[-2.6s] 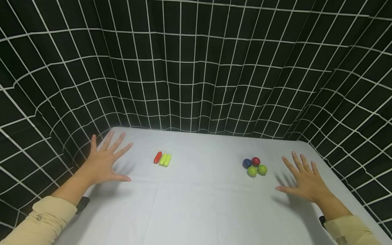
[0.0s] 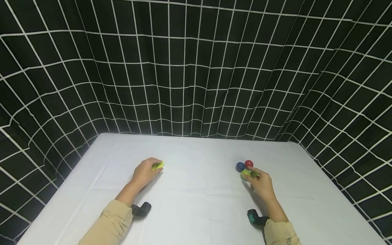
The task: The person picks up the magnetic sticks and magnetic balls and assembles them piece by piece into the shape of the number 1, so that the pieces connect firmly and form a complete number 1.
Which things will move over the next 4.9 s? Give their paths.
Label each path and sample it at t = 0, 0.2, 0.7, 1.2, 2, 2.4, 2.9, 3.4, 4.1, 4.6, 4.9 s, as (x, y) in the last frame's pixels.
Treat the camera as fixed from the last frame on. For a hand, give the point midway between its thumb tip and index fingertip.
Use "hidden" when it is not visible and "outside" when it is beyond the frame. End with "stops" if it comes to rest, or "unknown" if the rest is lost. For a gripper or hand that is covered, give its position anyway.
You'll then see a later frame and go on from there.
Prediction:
yellow-green magnetic stick: (161, 165) (161, 167) (160, 167) (161, 168) (169, 166) (178, 171) (189, 171) (198, 177) (199, 181) stops
left hand: (166, 166) (165, 167) (166, 167) (166, 169) (173, 168) (182, 170) (193, 171) (202, 176) (203, 180) stops

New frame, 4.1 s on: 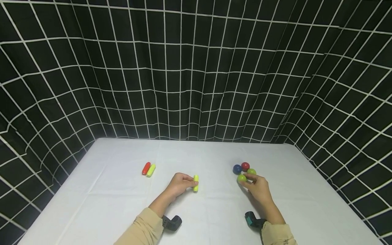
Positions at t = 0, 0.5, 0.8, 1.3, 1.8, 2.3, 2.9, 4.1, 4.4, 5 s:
green magnetic ball: (242, 179) (242, 179) (239, 176) (227, 170) (213, 167) (204, 166) (198, 167) (197, 170) stops
right hand: (247, 179) (247, 178) (244, 176) (232, 170) (217, 167) (207, 166) (202, 168) (200, 170) stops

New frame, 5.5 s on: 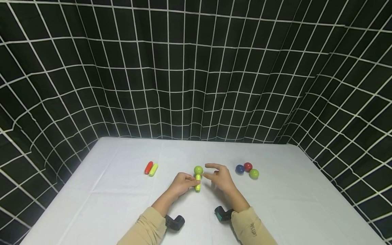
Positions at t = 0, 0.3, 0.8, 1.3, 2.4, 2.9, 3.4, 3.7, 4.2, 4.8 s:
right hand: (208, 170) (215, 171) (224, 172) (231, 173) (248, 171) (256, 170) (260, 170) (261, 172) (261, 172) (259, 174)

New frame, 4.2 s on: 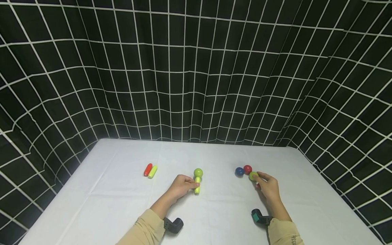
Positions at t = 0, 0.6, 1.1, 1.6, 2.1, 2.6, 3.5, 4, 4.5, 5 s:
green magnetic ball: (254, 176) (253, 177) (253, 178) (251, 181) (247, 182) (240, 184) (220, 190) (210, 195) (202, 197) (198, 196)
right hand: (261, 175) (258, 176) (258, 177) (255, 181) (251, 183) (243, 184) (223, 190) (212, 195) (204, 196) (200, 196)

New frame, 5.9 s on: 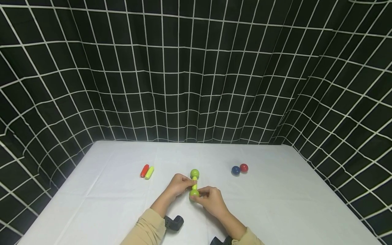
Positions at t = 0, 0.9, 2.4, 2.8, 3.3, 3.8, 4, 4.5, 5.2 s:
left hand: (199, 184) (199, 183) (155, 165) (153, 167) (154, 169) (158, 173) (158, 173) (158, 174) (160, 174)

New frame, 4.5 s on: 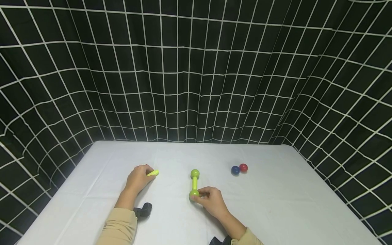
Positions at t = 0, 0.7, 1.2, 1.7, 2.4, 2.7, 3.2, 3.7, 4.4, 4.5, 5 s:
yellow-green magnetic stick: (195, 184) (195, 184) (194, 182) (194, 180) (194, 177) (194, 175) stops
yellow-green magnetic stick: (153, 174) (155, 174) (160, 174) (165, 178) (174, 184) (176, 188) (181, 193) (185, 193) stops
green magnetic ball: (195, 174) (195, 174) (194, 173) (194, 171) (193, 168) stops
green magnetic ball: (194, 195) (194, 195) (194, 193) (194, 191) (194, 186) (193, 185) stops
left hand: (158, 174) (160, 174) (165, 175) (171, 177) (179, 183) (183, 186) (188, 192) stops
right hand: (197, 195) (197, 195) (197, 194) (198, 192) (198, 188) (197, 185) stops

